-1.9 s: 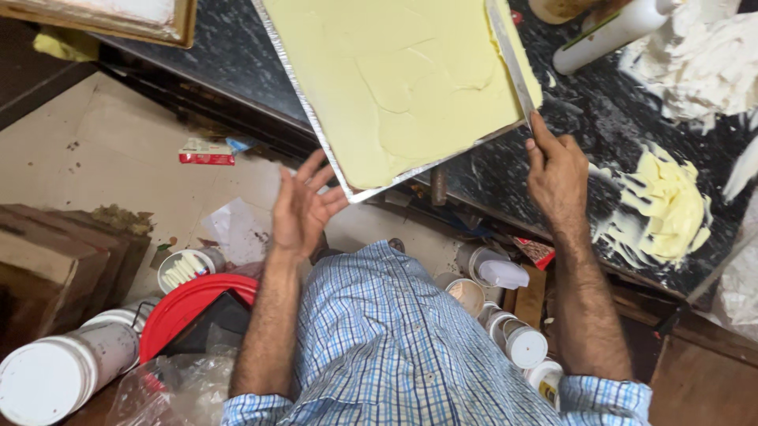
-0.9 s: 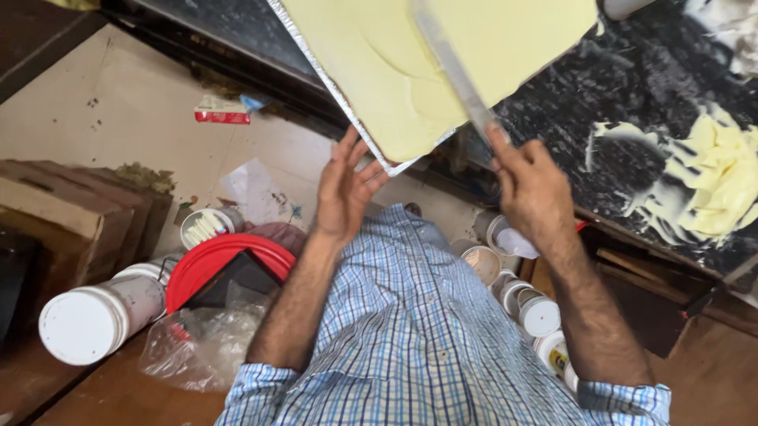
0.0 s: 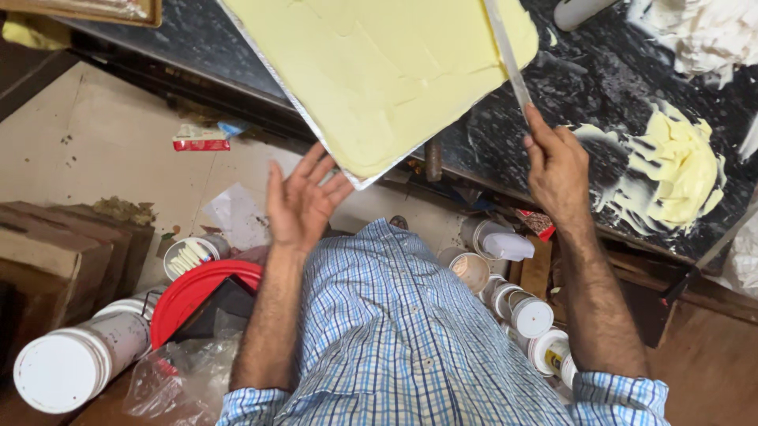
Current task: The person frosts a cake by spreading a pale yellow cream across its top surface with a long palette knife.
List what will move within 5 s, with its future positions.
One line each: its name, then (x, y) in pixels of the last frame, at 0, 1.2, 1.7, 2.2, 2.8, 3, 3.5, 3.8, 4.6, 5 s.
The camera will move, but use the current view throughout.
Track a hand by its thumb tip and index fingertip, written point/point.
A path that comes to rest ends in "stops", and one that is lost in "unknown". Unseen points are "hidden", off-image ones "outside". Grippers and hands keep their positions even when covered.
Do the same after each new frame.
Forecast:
yellow frosted cake on silver board: (379, 53) (384, 46) (365, 43) (355, 60) (375, 54) (389, 58) (360, 44) (374, 46) (331, 49) (301, 35)
palette knife with blue handle: (518, 83) (432, 89) (537, 72) (409, 142) (526, 98) (465, 102) (505, 89) (529, 86) (523, 112) (584, 196)
left hand: (265, 163)/(323, 139) (282, 167)/(341, 143) (265, 163)/(331, 140) (320, 171)/(355, 150) (288, 175)/(314, 139) (338, 195)/(342, 140) (358, 176)/(368, 154) (243, 159)/(314, 130) (296, 168)/(356, 152) (223, 177)/(275, 147)
right hand: (528, 139)/(529, 105) (463, 149)/(452, 112) (539, 132)/(543, 98) (450, 196)/(440, 164) (531, 157)/(538, 124) (486, 168)/(481, 132) (503, 164)/(508, 129) (531, 151)/(542, 116) (506, 189)/(525, 143) (564, 235)/(580, 213)

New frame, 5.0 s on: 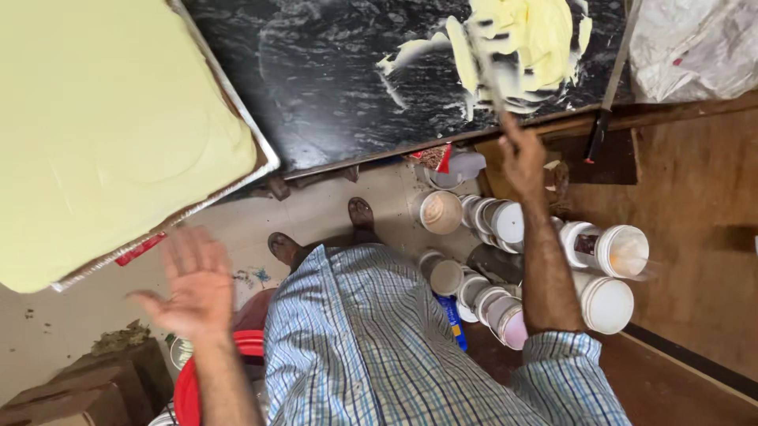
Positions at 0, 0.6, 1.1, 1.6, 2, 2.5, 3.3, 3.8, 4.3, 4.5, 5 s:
yellow frosted cake on silver board: (107, 124) (92, 132) (128, 142) (172, 134) (161, 122) (182, 126) (147, 101) (159, 95) (141, 92) (125, 107) (92, 121)
palette knife with blue handle: (495, 92) (428, 128) (459, 141) (328, 127) (310, 146) (267, 154) (493, 14) (455, 78) (437, 90) (437, 90) (482, 89)
left hand: (125, 296)/(166, 234) (111, 320)/(159, 246) (126, 298)/(182, 224) (128, 291)/(186, 217) (127, 286)/(189, 212) (143, 274)/(199, 209) (188, 242)/(207, 217) (137, 273)/(176, 223) (116, 287)/(144, 234) (152, 257)/(169, 229) (211, 207)/(186, 194)
right hand: (498, 140)/(501, 110) (455, 160)/(453, 137) (470, 170)/(467, 142) (376, 161)/(359, 137) (366, 169)/(337, 150) (343, 172)/(311, 153) (488, 96)/(504, 53) (456, 134)/(465, 98) (399, 156)/(403, 128) (400, 152)/(403, 140) (475, 135)/(474, 127)

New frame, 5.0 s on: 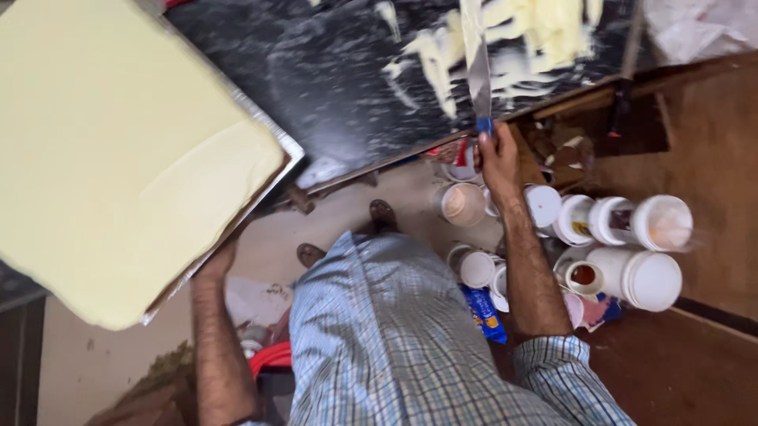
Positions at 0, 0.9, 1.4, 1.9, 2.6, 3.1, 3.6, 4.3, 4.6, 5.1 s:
yellow frosted cake on silver board: (118, 154) (110, 159) (117, 149) (142, 155) (189, 143) (197, 117) (204, 109) (218, 81) (215, 101) (221, 89)
palette knife with blue handle: (480, 89) (395, 130) (491, 110) (498, 92) (478, 77) (470, 83) (451, 81) (431, 85) stops
left hand: (227, 223)/(205, 212) (253, 218)/(207, 189) (257, 195)/(211, 168) (261, 178)/(214, 155) (280, 163)/(235, 142) (296, 171)/(257, 145) (291, 203)/(273, 192) (75, 180)/(127, 133) (42, 185)/(101, 128) (51, 184)/(104, 127)
right hand: (480, 135)/(479, 127) (404, 164)/(404, 140) (495, 158)/(500, 128) (500, 137)/(493, 140) (494, 122)/(493, 95) (477, 130)/(482, 98) (458, 123)/(466, 97) (328, 77)/(317, 73) (320, 87)/(316, 75) (295, 113)/(293, 102)

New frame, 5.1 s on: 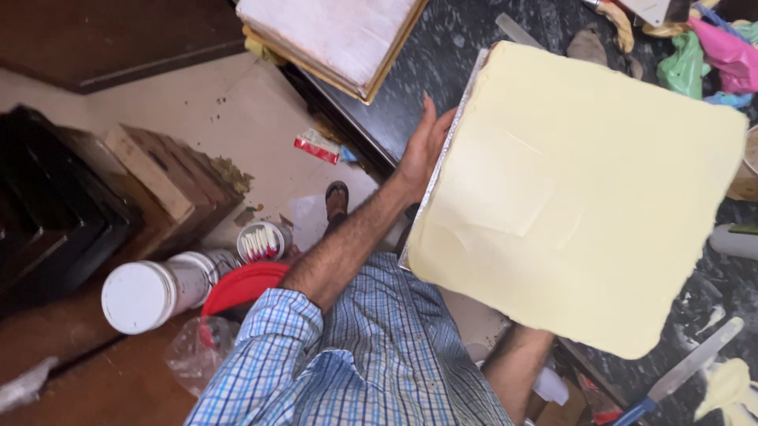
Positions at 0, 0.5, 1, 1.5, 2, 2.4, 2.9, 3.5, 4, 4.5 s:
yellow frosted cake on silver board: (574, 195) (584, 221) (621, 252) (671, 286) (691, 327) (686, 298) (466, 58) outside (387, 9) (413, 118)
white cake on gold board: (332, 30) (332, 30) (332, 30) (443, 73) (439, 73) (333, 56) (29, 133) outside outside (214, 96)
left hand: (427, 99)/(478, 107) (507, 88)/(563, 105) (332, 31)/(329, 21) (303, 49)/(358, 71) (342, 56)/(379, 64) (250, 95)/(281, 82) (119, 203)/(128, 194) (111, 207)/(127, 198) (122, 206)/(145, 195) (228, 189)/(255, 181)
right hand: (569, 251)/(566, 238) (546, 260)/(543, 247) (558, 265)/(551, 253) (565, 273)/(556, 262) (566, 284)/(557, 274) (547, 258)/(537, 251) (445, 121)/(438, 122) (358, 106)/(354, 111) (340, 93)/(338, 102) (419, 240)/(419, 241)

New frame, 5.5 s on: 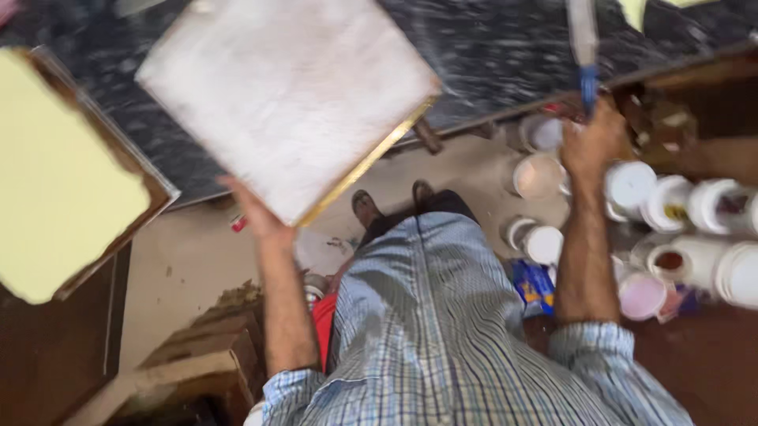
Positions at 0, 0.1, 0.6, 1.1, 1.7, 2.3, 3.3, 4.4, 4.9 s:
white cake on gold board: (288, 95) (286, 104) (235, 122) (230, 115) (244, 102) (257, 106) (298, 96) (288, 95) (283, 107)
palette knife with blue handle: (584, 50) (578, 59) (610, 74) (597, 96) (557, 93) (557, 114) (452, 63) outside (538, 104)
left hand: (230, 185)/(259, 158) (201, 192)/(234, 155) (161, 226)/(166, 182) (175, 222)/(182, 177) (196, 216)/(216, 176) (210, 218)/(233, 166) (229, 199)/(274, 150) (210, 195)/(248, 147) (215, 191)/(241, 145)
right hand: (565, 128)/(597, 102) (559, 119)/(594, 98) (607, 111)/(618, 90) (586, 137)/(603, 116) (542, 134)/(553, 112) (569, 176)/(572, 143) (472, 106)/(460, 74) (608, 61)/(617, 26) (555, 120)/(541, 105)

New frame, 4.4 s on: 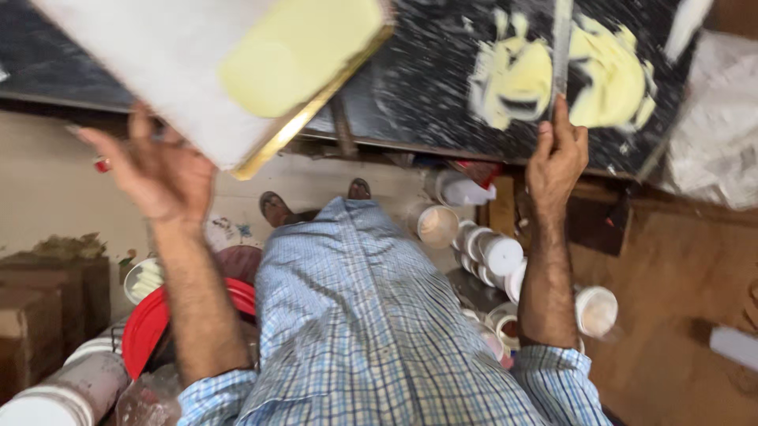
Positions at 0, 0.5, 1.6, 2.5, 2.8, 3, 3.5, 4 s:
white cake on gold board: (231, 47) (221, 59) (267, 68) (221, 36) (206, 27) (178, 36) (260, 52) (266, 54)
palette knife with blue handle: (560, 71) (479, 141) (455, 76) (532, 85) (526, 119) (475, 142) (418, 96) (418, 112)
left hand: (88, 142)/(158, 93) (99, 140)/(149, 88) (267, 172)/(272, 134) (240, 174)/(250, 136) (109, 170)/(143, 120) (87, 174)/(112, 106) (140, 148)/(160, 106) (156, 152)/(179, 109)
right hand: (546, 124)/(562, 97) (490, 160)/(480, 143) (467, 128)/(463, 90) (518, 141)/(533, 111) (519, 155)/(527, 135) (482, 152)/(471, 137) (436, 136)/(421, 102) (444, 156)/(420, 122)

